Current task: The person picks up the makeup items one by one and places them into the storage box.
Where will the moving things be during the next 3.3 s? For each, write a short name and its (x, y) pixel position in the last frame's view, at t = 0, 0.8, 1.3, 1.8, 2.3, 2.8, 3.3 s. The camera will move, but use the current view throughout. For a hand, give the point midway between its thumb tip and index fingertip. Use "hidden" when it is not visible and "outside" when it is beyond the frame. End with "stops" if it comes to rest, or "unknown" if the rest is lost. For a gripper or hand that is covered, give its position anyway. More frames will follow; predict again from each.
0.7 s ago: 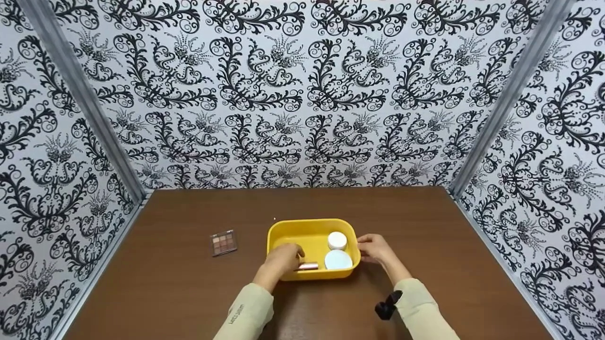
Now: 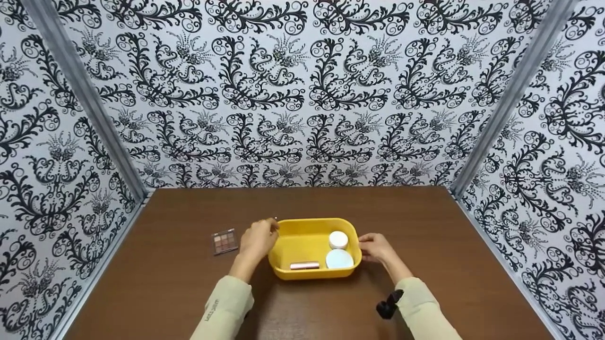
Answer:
eyeshadow palette: (224, 242) (225, 241) (226, 240) (229, 247) (231, 242) (256, 226) (294, 236)
left hand: (279, 232) (237, 236) (229, 245) (228, 248) (232, 237) (250, 220) (288, 226)

